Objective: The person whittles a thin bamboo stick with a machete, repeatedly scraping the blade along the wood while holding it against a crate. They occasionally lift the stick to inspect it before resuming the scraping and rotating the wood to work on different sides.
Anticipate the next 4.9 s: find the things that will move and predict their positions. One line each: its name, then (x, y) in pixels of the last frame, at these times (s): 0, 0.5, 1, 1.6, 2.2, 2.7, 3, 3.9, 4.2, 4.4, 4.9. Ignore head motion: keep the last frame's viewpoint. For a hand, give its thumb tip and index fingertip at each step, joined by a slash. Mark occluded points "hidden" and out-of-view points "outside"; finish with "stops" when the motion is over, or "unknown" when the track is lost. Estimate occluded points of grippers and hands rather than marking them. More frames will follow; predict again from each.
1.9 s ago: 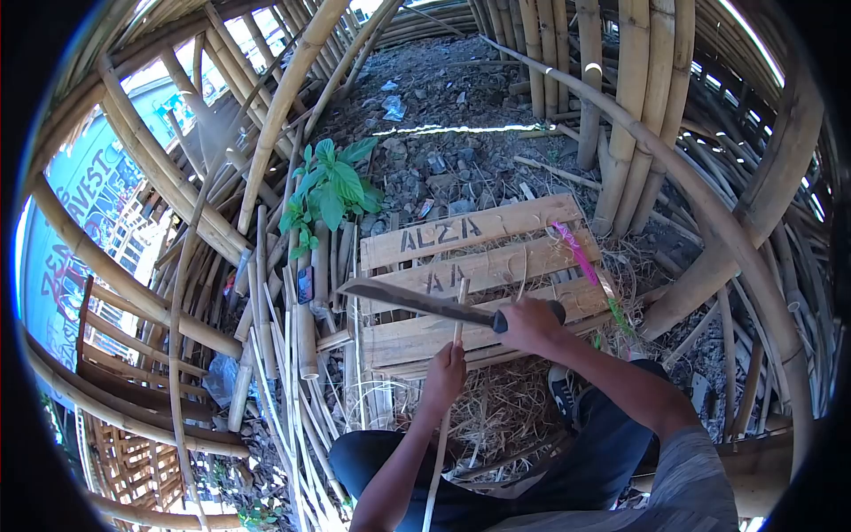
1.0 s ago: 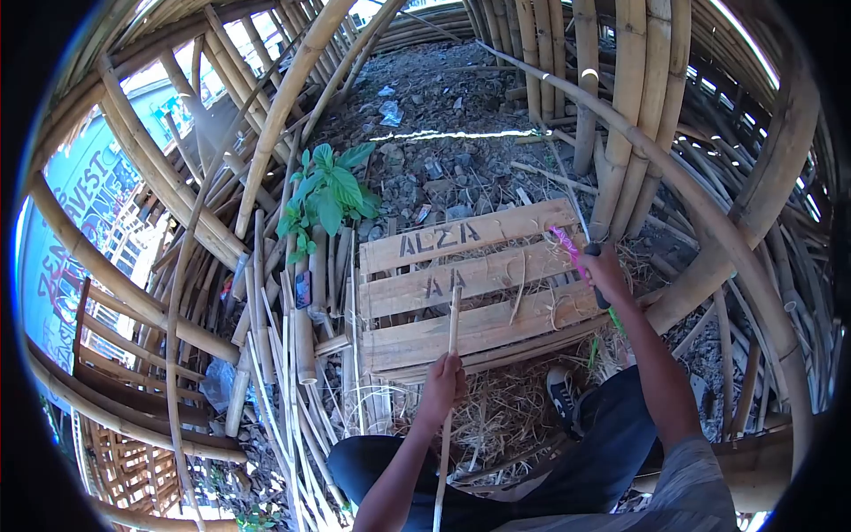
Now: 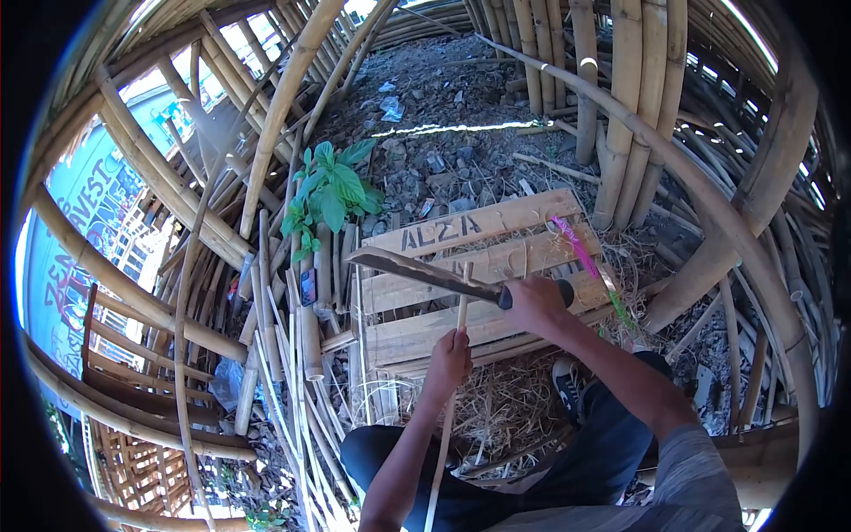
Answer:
machete with black handle: (452, 282) (595, 193) (445, 295) (443, 305) (579, 199) (449, 333) (449, 334) (483, 247) (427, 351) (445, 311) (438, 313)
thin bamboo stick: (448, 423) (445, 422) (452, 421) (450, 421) (452, 432) (458, 427) (463, 433) (445, 435) stops
left hand: (462, 327)/(466, 346) (453, 345)/(456, 364) (451, 337)/(454, 361) (450, 328)/(452, 353) (456, 358)/(457, 385) (460, 355)/(461, 379) (466, 361)/(465, 385) (454, 357)/(457, 380) (456, 358)/(459, 380) (457, 351)/(459, 372) (458, 352)/(461, 371)
right hand: (511, 309)/(516, 296) (592, 237)/(597, 243) (517, 314)/(523, 304) (510, 320)/(512, 311) (588, 246)/(595, 254) (521, 349)/(526, 337) (519, 339)/(521, 325) (537, 302)/(545, 300) (497, 359)/(500, 347) (510, 325)/(513, 314) (501, 334)/(506, 324)

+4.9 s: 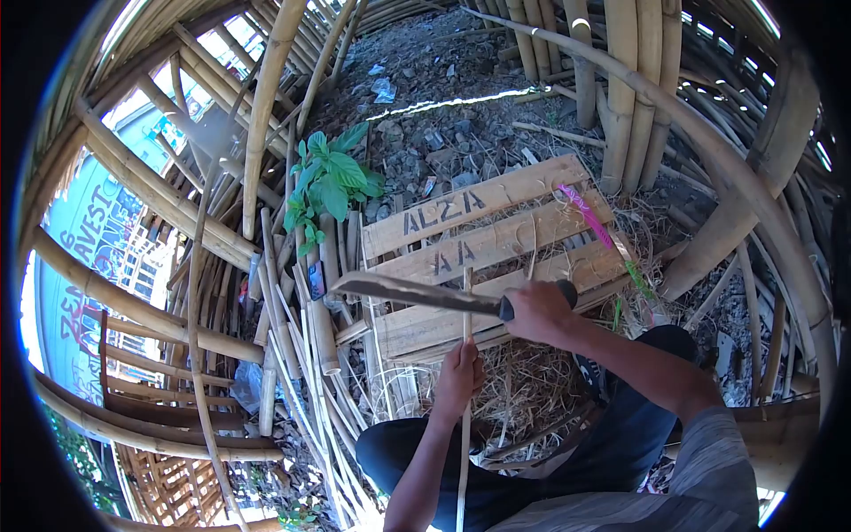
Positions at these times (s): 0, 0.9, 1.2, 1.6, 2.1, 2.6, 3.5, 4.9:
machete with black handle: (445, 299) (446, 309) (509, 187) (450, 310) (453, 303) (527, 170) (442, 310) (463, 266)
left hand: (470, 339)/(474, 360) (470, 336)/(475, 356) (472, 342)/(475, 364) (465, 337)/(470, 359) (476, 343)/(483, 361) (489, 352)/(490, 371) (468, 348)/(465, 357) (474, 351)/(479, 370)
right hand: (514, 316)/(518, 305) (519, 314)/(523, 302) (549, 245)/(557, 247) (517, 317)/(524, 307) (519, 313)/(521, 303) (554, 232)/(563, 236) (515, 322)/(516, 310) (525, 284)/(531, 279)

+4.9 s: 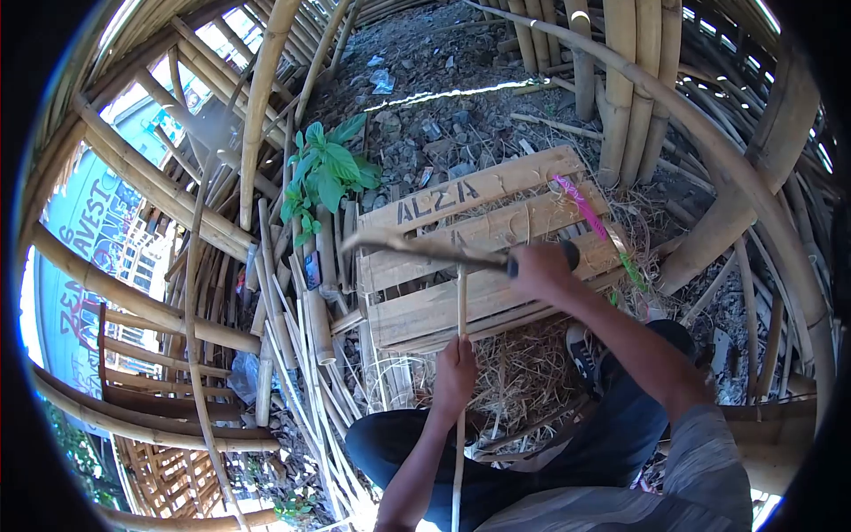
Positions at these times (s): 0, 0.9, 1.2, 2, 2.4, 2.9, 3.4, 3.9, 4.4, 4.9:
machete with black handle: (455, 255) (433, 321) (447, 280) (428, 311) (437, 300) (503, 201) (516, 172) (453, 294) (443, 289) (527, 160)
thin bamboo stick: (461, 426) (456, 416) (455, 416) (452, 418) (452, 419) (464, 432) (451, 421) (455, 417) (439, 429) (448, 423)
left hand: (464, 340)/(470, 360) (447, 329)/(454, 355) (450, 322)/(455, 347) (454, 330)/(456, 357) (456, 329)/(458, 354) (471, 345)/(468, 369) (459, 335)/(460, 360) (464, 338)/(469, 356) (457, 326)/(456, 341) (459, 342)/(462, 363)
right hand: (516, 274)/(523, 269) (509, 322)/(513, 311) (513, 297)/(517, 288) (514, 310)/(518, 302) (512, 313)/(515, 303) (540, 240)/(549, 241) (556, 233)/(566, 236) (527, 313)/(533, 304) (515, 305)/(516, 293) (549, 234)/(559, 238)

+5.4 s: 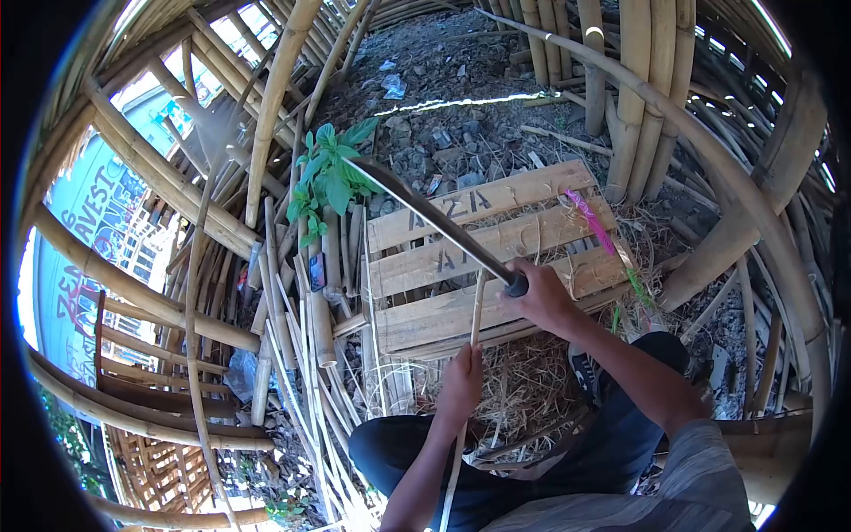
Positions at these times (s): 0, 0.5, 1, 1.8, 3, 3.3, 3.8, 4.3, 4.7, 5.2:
machete with black handle: (449, 230) (453, 224) (442, 241) (504, 209) (525, 187) (455, 311) (460, 289) (533, 185) (449, 323) (458, 296)
right hand: (504, 294)/(512, 282) (496, 286)/(499, 278) (494, 296)/(502, 290) (526, 270)/(534, 273) (554, 250)/(563, 253) (521, 322)/(527, 315) (523, 309)/(526, 301) (558, 245)/(567, 251) (521, 323)/(523, 312) (526, 308)/(526, 295)

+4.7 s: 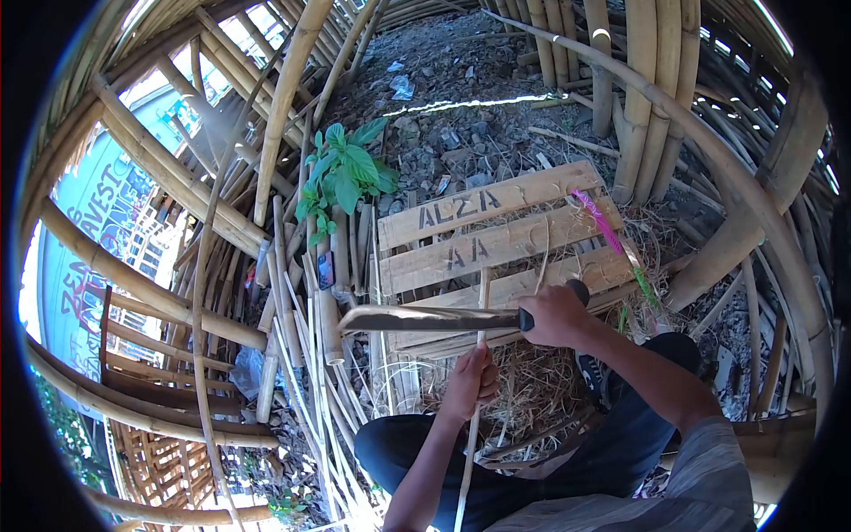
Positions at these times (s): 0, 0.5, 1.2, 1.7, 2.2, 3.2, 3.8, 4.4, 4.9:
machete with black handle: (459, 319) (468, 293) (486, 240) (463, 301) (501, 236) (457, 321) (500, 238) (467, 262) (467, 291)
right hand: (531, 319)/(533, 309) (535, 305)/(535, 293) (538, 298)/(546, 296) (528, 311)/(532, 301) (541, 270)/(549, 269) (526, 335)/(527, 325) (545, 271)/(552, 268) (534, 300)/(541, 294) (529, 312)/(533, 301)

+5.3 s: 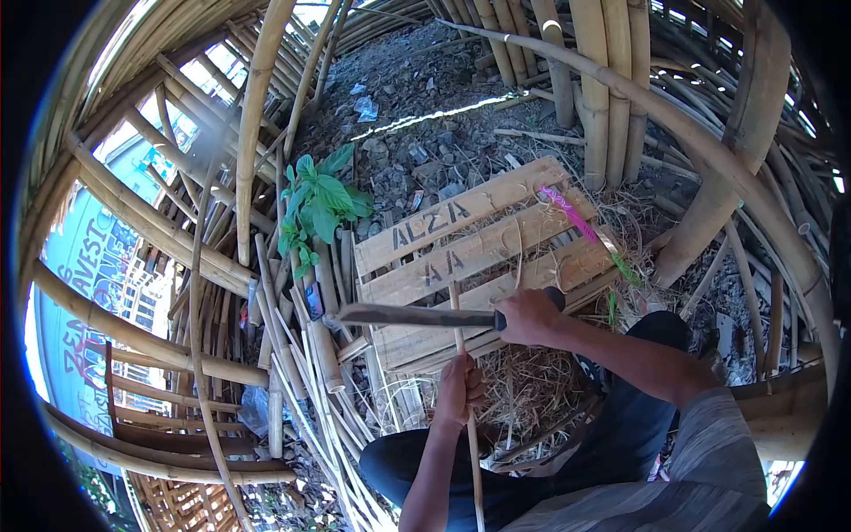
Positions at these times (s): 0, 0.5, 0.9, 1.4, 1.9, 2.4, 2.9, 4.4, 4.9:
machete with black handle: (441, 318) (482, 225) (434, 331) (441, 291) (443, 292) (507, 179) (467, 304) (444, 239) (431, 255)
thin bamboo stick: (472, 431) (466, 434) (467, 438) (462, 446) (462, 443) (453, 432) (474, 428) (477, 440) (478, 438)
left hand: (461, 351)/(467, 373) (459, 351)/(464, 370) (459, 355)/(462, 373) (463, 346)/(462, 361) (463, 345)/(463, 361) (438, 352)/(445, 369) (471, 350)/(474, 377) (479, 351)/(485, 373) (485, 351)/(489, 371)
right hand: (508, 319)/(510, 309) (523, 283)/(530, 287) (500, 336)/(500, 324) (504, 302)/(505, 292) (502, 306)/(506, 298) (536, 236)/(541, 244) (533, 317)/(534, 304) (492, 298)/(492, 292) (487, 296)/(497, 286)

